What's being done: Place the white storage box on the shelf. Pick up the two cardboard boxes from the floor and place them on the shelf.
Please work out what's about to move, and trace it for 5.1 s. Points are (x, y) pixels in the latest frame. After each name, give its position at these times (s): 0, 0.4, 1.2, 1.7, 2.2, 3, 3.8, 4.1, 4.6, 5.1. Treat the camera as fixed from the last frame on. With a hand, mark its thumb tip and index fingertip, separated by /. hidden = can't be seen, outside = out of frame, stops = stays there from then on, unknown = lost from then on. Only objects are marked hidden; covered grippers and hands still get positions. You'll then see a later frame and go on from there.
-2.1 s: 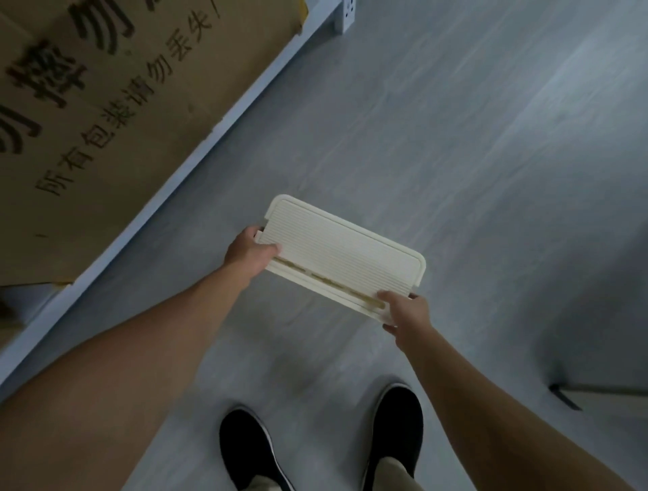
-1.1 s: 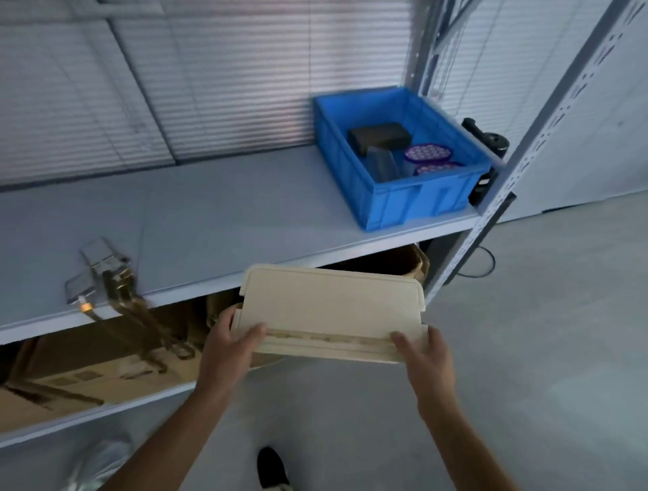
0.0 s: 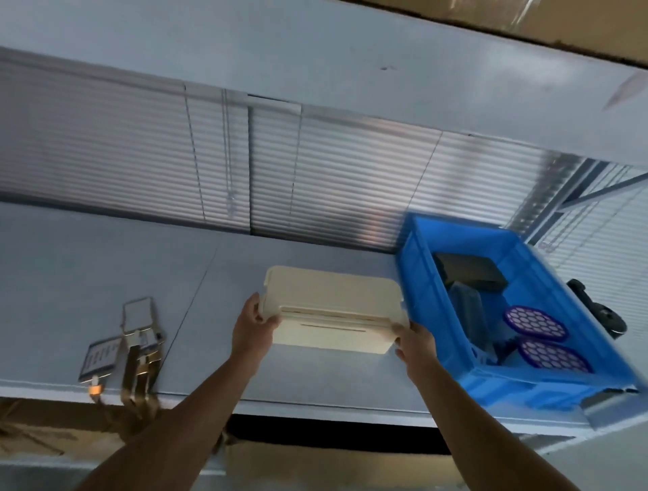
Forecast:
white storage box: (332, 308) (338, 285) (352, 249) (344, 247) stops
small labeled cardboard box: hidden hidden hidden hidden outside outside outside outside outside (83, 427)
small labeled cardboard box: outside outside outside outside outside outside outside outside outside (170, 412)
left hand: (285, 317)/(271, 301) (287, 286)/(279, 289) (305, 249)/(295, 249) outside/(163, 487) outside outside outside outside outside (138, 402)/(156, 383)
right hand: (395, 327)/(394, 326) (386, 297)/(388, 298) (387, 266)/(393, 275) (245, 382)/(244, 391) outside outside outside outside outside (219, 392)/(255, 343)

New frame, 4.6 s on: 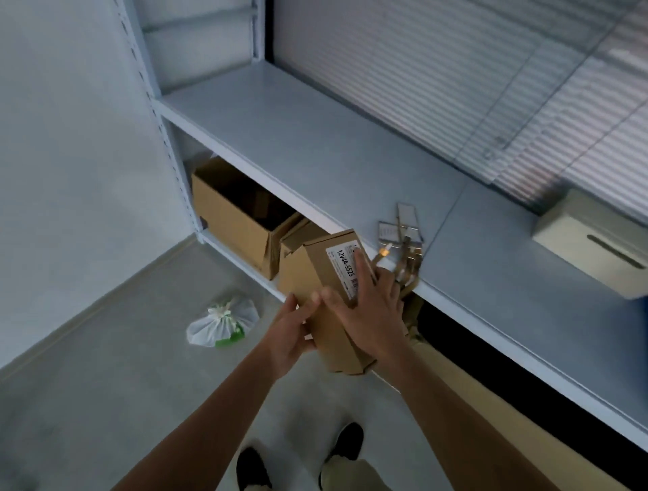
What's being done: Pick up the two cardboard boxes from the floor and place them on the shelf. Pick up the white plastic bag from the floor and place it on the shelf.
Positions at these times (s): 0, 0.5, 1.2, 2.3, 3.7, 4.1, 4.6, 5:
small labeled cardboard box: (294, 278) (477, 271) (582, 326) (598, 324) (595, 293) stops
small labeled cardboard box: (339, 296) (526, 293) (605, 298) (614, 300) (611, 269) stops
left hand: (325, 295)/(321, 287) (515, 276)/(481, 270) (568, 258)/(553, 262) (569, 287)/(573, 296) (411, 323)/(417, 324) (217, 347)/(217, 350) (204, 347)/(202, 348) (204, 346)/(200, 352)
right hand: (323, 285)/(362, 246) (564, 301)/(591, 281) (636, 318)/(610, 307) (634, 326)/(620, 336) (472, 314)/(466, 317) (285, 331)/(287, 333) (223, 323)/(220, 305) (219, 315)/(217, 310)

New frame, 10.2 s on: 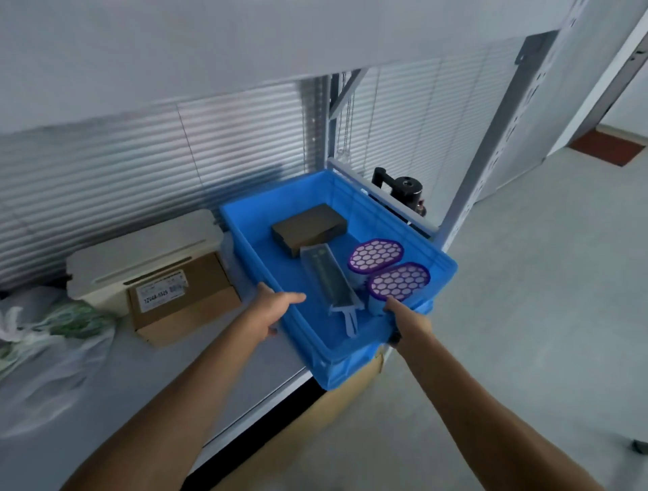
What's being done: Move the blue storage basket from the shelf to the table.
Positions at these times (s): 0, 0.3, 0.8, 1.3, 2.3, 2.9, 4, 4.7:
blue storage basket: (336, 273) (348, 337) (400, 432) outside hidden hidden hidden hidden
left hand: (303, 295)/(276, 293) (296, 284)/(256, 254) (326, 291)/(328, 259) (384, 379)/(390, 350) unknown
right hand: (378, 308)/(391, 308) (445, 370)/(450, 367) outside/(554, 489) outside unknown

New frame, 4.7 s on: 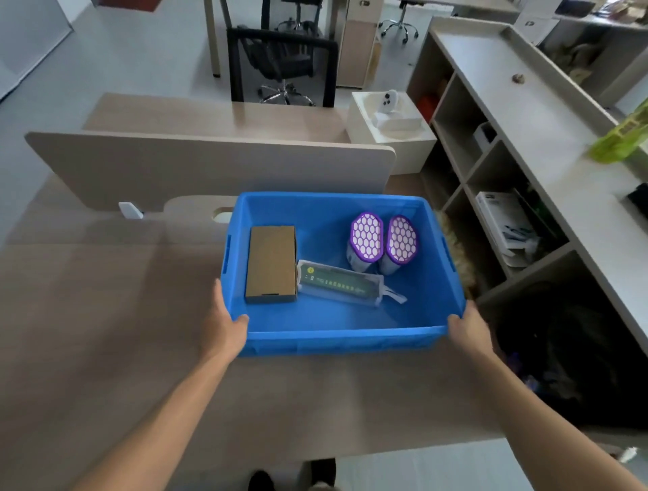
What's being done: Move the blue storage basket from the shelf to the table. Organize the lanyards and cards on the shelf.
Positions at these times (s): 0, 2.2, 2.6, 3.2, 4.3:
left hand: (241, 314)/(216, 280) outside unknown

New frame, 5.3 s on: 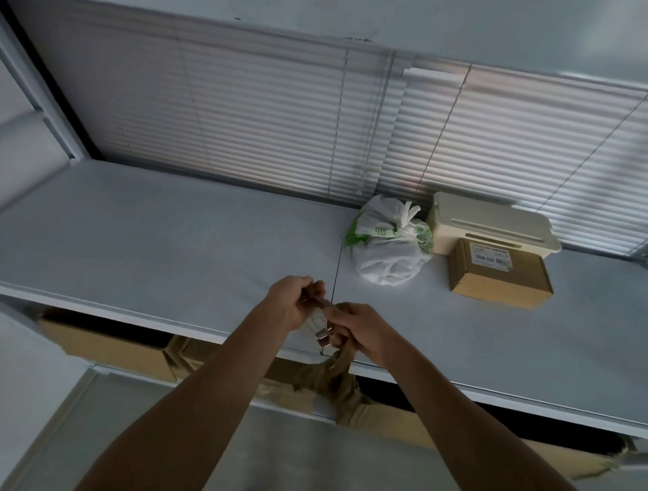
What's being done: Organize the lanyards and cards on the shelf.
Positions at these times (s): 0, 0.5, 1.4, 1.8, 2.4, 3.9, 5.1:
bunch of brown lanyards with cards: (329, 339) (337, 290) (370, 295) (368, 286) (366, 274) (382, 259) (386, 262)
left hand: (312, 280)/(316, 282) (287, 276)/(294, 273) (326, 314)/(342, 313) (328, 314)/(334, 304) (316, 280)/(323, 267) (351, 310)/(352, 279) (361, 276)/(363, 262)
right hand: (324, 312)/(328, 323) (316, 260)/(313, 267) (388, 238)/(373, 243) (400, 229)/(385, 236) (397, 214)/(388, 230) (372, 164)/(362, 178) (372, 196)/(370, 210)

